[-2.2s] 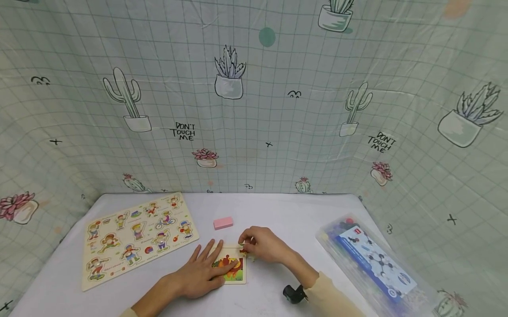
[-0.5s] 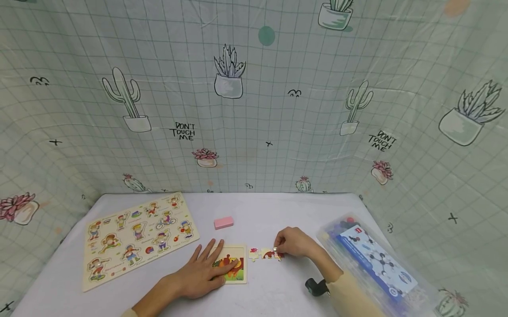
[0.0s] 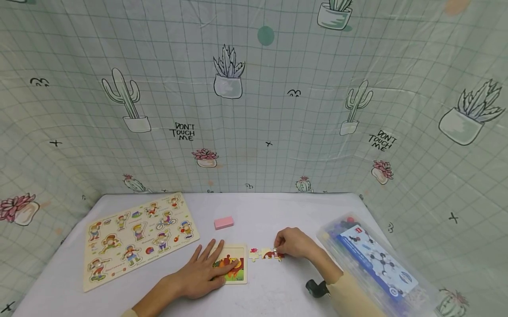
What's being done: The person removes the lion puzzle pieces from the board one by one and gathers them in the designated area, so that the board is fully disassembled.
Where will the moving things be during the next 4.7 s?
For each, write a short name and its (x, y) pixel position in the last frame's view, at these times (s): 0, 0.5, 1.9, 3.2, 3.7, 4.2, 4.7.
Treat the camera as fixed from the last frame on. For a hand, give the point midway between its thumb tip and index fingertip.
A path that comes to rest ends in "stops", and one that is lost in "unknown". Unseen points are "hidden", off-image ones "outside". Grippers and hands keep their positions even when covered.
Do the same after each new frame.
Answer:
right hand: (278, 248) (279, 248) (278, 248) (270, 241) (242, 249) (222, 257) (221, 256)

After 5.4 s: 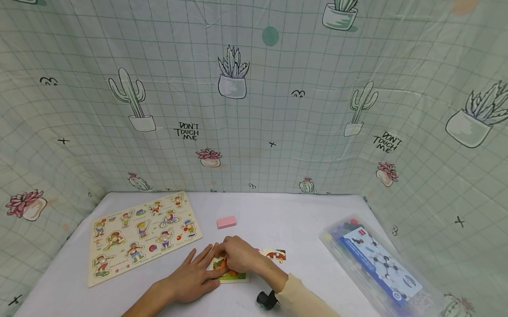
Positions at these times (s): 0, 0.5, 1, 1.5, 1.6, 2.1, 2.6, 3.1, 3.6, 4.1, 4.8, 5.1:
green and orange puzzle piece: (217, 262) (217, 262) (218, 262) (218, 262) (218, 262) (218, 263) (223, 260) (240, 257) (255, 263) (255, 267) stops
right hand: (224, 257) (224, 255) (222, 255) (222, 257) (221, 257) (221, 257) (227, 252) (246, 250) (258, 256) (259, 261) stops

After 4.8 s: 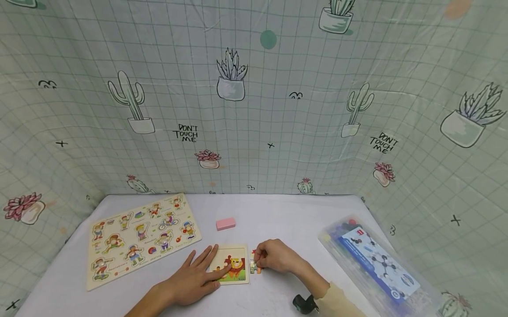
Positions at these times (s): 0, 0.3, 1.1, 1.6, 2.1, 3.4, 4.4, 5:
right hand: (259, 262) (259, 262) (257, 266) (256, 265) (256, 264) (234, 255) stops

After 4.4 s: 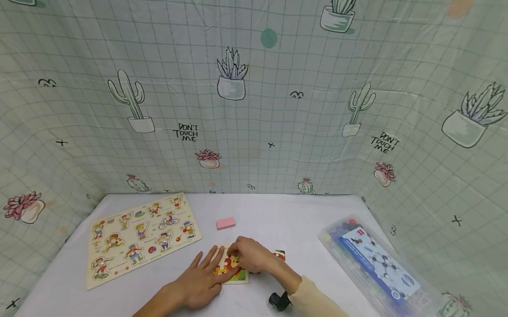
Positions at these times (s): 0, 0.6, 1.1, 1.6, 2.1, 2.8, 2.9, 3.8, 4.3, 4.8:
red lion mane puzzle piece: (229, 263) (229, 263) (229, 263) (229, 263) (228, 262) (228, 262) (228, 262) (225, 263) (231, 259) (248, 251)
right hand: (236, 255) (236, 255) (236, 255) (234, 254) (233, 253) (231, 253) (231, 253) (228, 256) (233, 251) (250, 242)

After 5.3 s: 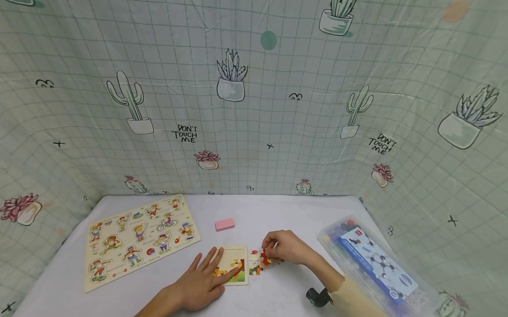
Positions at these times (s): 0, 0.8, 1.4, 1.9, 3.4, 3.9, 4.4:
red lion mane puzzle piece: (265, 259) (268, 271) (268, 271) (267, 271) (268, 270) (268, 274) hidden
right hand: (267, 250) (269, 261) (270, 261) (269, 262) (268, 258) (250, 255) (239, 260)

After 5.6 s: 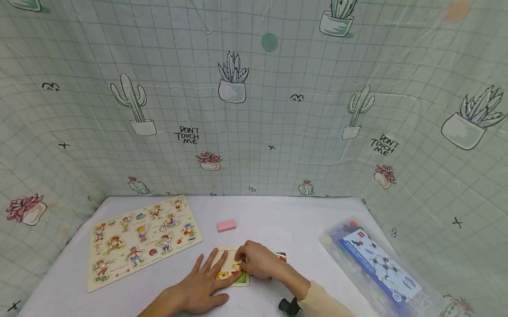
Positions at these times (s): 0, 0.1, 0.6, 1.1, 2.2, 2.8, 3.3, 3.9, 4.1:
yellow lion face puzzle piece: (238, 266) (238, 266) (238, 265) (238, 265) (238, 265) (242, 262) (268, 260) (282, 269) (282, 270)
right hand: (241, 262) (241, 262) (241, 260) (240, 260) (241, 260) (245, 255) (271, 255) (283, 265) (283, 265)

